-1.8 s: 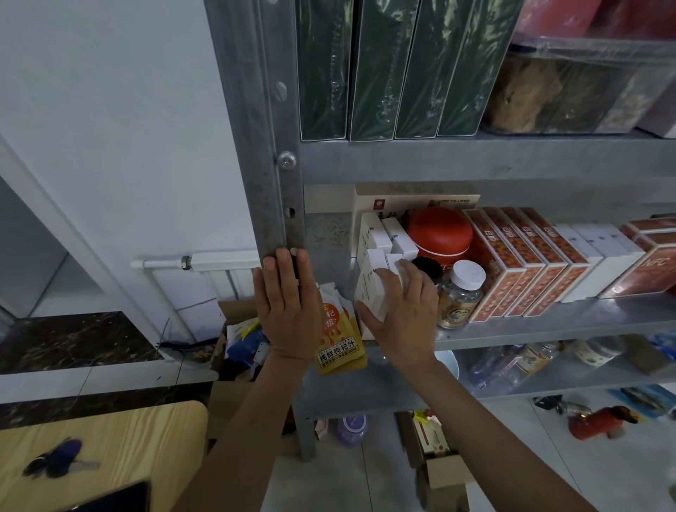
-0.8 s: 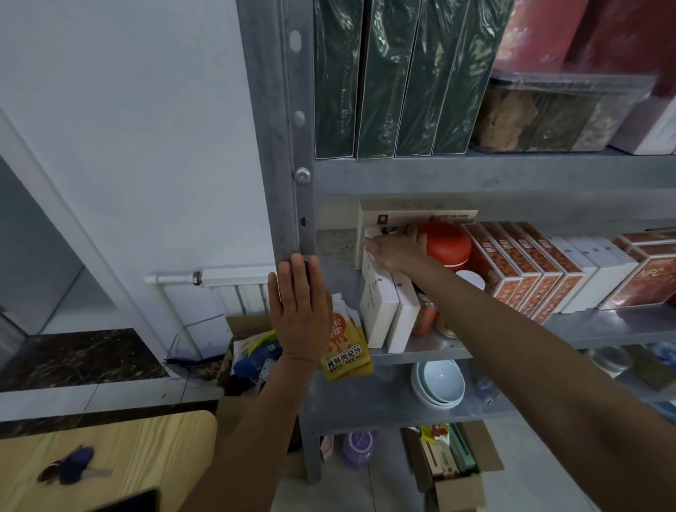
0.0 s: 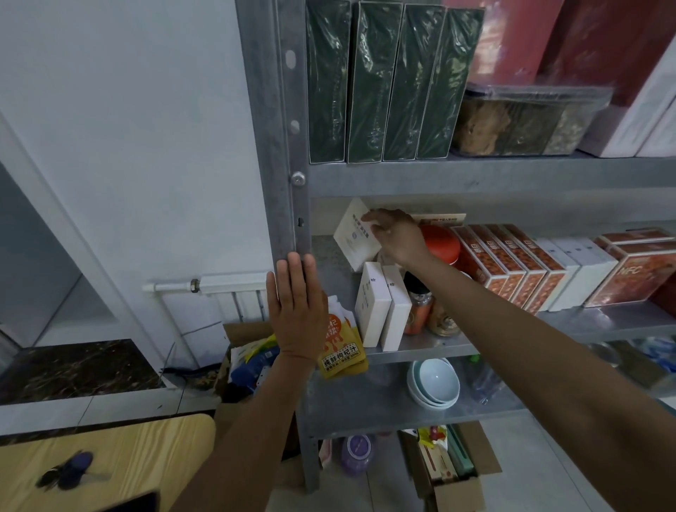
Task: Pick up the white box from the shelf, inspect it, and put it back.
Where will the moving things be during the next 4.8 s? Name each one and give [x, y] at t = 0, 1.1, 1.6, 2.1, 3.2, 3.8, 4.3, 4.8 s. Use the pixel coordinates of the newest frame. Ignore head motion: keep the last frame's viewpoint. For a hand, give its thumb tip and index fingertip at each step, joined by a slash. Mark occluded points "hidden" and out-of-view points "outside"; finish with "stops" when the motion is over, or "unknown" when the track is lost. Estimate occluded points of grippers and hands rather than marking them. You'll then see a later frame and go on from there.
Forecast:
small white probiotic box: [357, 234] [436, 304] [433, 338] [446, 317] [455, 311] [417, 276] [366, 277] [403, 285]
left hand: [314, 279]/[297, 253] [382, 319]/[374, 294] [392, 334]/[397, 308] [451, 373]/[400, 298] [426, 355]/[409, 316] [333, 300]/[314, 274] [310, 262]/[277, 235] [310, 263]/[278, 236]
right hand: [378, 225]/[367, 221] [469, 305]/[454, 302] [449, 352]/[443, 333] [447, 332]/[443, 324] [519, 279]/[487, 285] [430, 291]/[449, 281] [368, 289]/[393, 278] [357, 300]/[371, 274]

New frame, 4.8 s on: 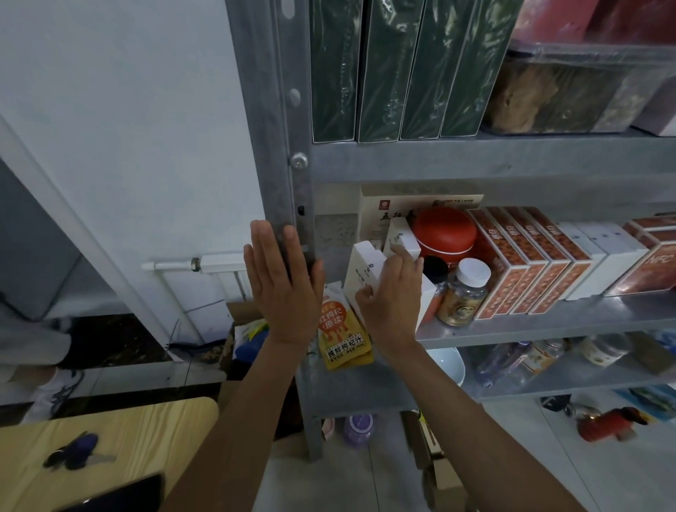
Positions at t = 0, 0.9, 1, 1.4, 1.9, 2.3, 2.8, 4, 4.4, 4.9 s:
small white probiotic box: [397, 233] [397, 233] [397, 233] [397, 236] [384, 231] [361, 230] [387, 233] [488, 322] [489, 298] [483, 321]
left hand: [313, 254]/[277, 227] [314, 254]/[275, 227] [314, 254]/[275, 228] [315, 257]/[277, 226] [314, 256]/[277, 226] [313, 255]/[277, 225] [326, 274]/[305, 240] [475, 337]/[444, 310] [466, 336]/[446, 305] [427, 324]/[448, 325]
right hand: [364, 289]/[380, 263] [349, 266]/[371, 233] [374, 238]/[395, 226] [402, 222]/[419, 211] [382, 231]/[395, 211] [376, 222]/[366, 201] [423, 250]/[410, 224] [551, 314]/[472, 281] [536, 290]/[467, 265] [545, 275]/[496, 234]

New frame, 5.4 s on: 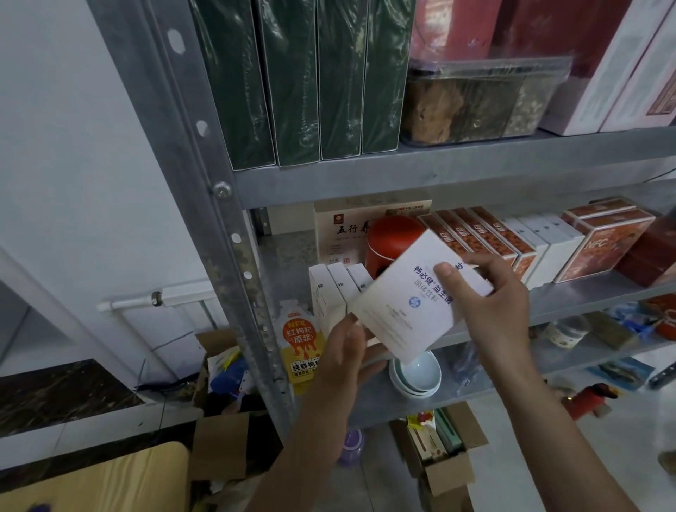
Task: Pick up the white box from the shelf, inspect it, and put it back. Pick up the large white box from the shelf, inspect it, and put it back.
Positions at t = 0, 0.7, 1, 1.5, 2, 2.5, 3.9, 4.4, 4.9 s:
small white probiotic box: [420, 297] [427, 258] [408, 247] [368, 232] [353, 243] [351, 251] [407, 269] stops
large white box with Chinese lettering: [368, 224] [368, 224] [368, 224] [368, 224] [368, 224] [368, 224] [417, 227] [448, 225] [522, 226]
left hand: [358, 318]/[376, 318] [357, 295]/[349, 269] [375, 320]/[373, 280] [359, 321]/[361, 289] [351, 332]/[358, 286] [357, 315]/[369, 272] [358, 264]/[339, 242] [357, 264]/[335, 243] [352, 263]/[332, 204]
right hand: [444, 265]/[455, 258] [446, 266]/[473, 222] [424, 251]/[449, 209] [377, 213]/[382, 191] [356, 225]/[355, 213] [357, 251]/[367, 249] [406, 211]/[402, 184] [406, 213]/[412, 188] [453, 225]/[451, 187]

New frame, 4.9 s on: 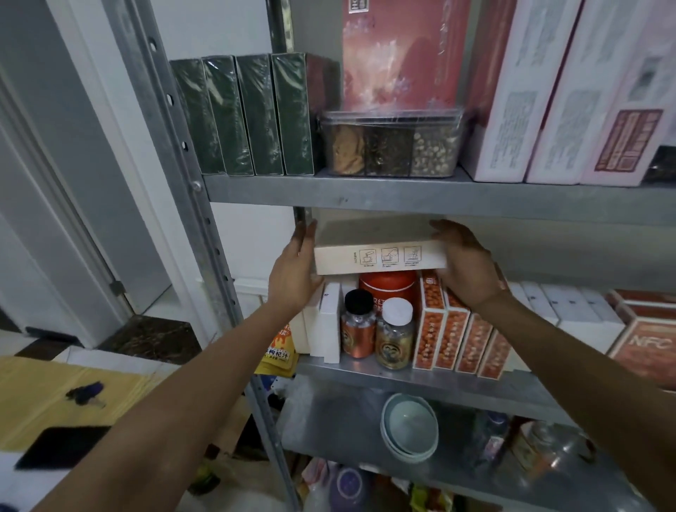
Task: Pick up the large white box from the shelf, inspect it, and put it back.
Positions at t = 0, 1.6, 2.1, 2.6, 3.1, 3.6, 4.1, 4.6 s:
left hand: [325, 276]/[313, 221] outside/[467, 432] outside/[546, 458] outside/[644, 492] outside outside/[485, 422] [492, 443]/[471, 407] [497, 468]/[463, 381]
right hand: [435, 267]/[436, 229] outside/[627, 501] outside unknown

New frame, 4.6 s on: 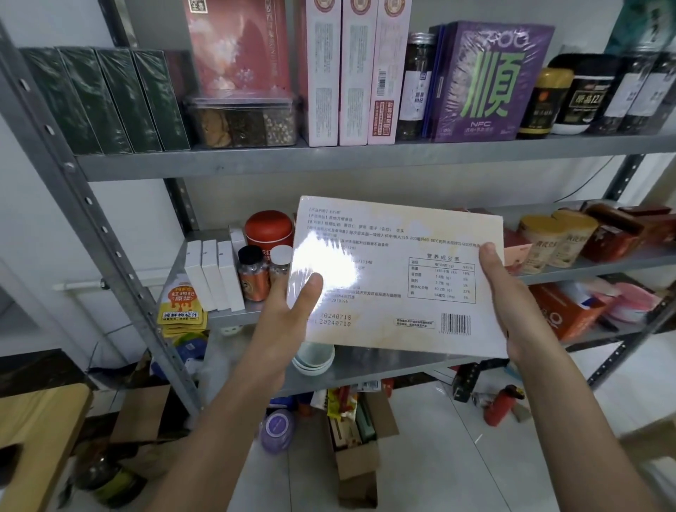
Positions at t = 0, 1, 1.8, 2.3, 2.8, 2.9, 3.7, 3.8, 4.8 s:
large white box with Chinese lettering: [397, 277] [348, 268] [401, 262] [387, 302] [350, 309] [349, 301] [328, 253] [320, 250] [268, 198]
left hand: [322, 271]/[314, 257] [390, 314]/[391, 266] [391, 328]/[358, 262] [364, 258]/[340, 231] [283, 252]/[284, 250] [279, 253]/[280, 240] [287, 312]/[281, 267] [281, 310]/[275, 265] [237, 197]/[237, 175]
right hand: [479, 242]/[452, 260] [421, 276]/[411, 288] [480, 199]/[433, 205] [380, 210]/[377, 262] [406, 322]/[398, 281] [409, 322]/[408, 280] [386, 280]/[390, 241] [372, 274]/[377, 238] [297, 193]/[308, 172]

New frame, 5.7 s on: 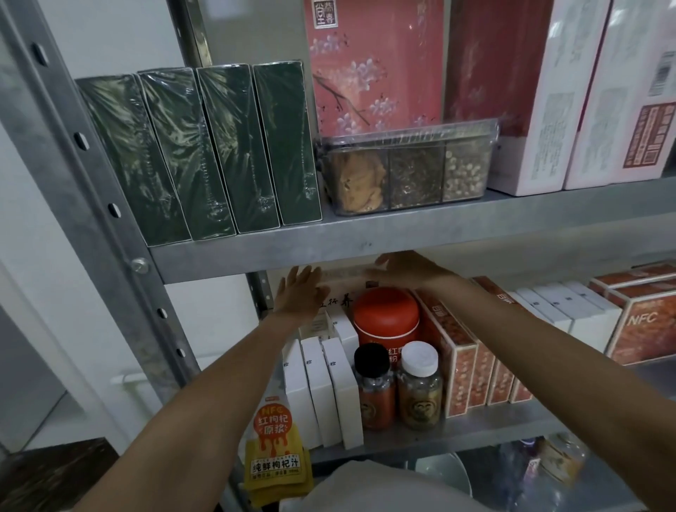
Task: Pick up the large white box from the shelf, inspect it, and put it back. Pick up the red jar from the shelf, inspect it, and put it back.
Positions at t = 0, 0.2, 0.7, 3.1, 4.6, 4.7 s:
red jar: [386, 321] [387, 322] [385, 321] outside outside outside
left hand: [323, 286]/[317, 268] [325, 285]/[318, 266] [329, 290]/[327, 263] outside unknown
right hand: [362, 270]/[376, 262] [367, 312]/[371, 269] [365, 333]/[367, 283] outside outside outside

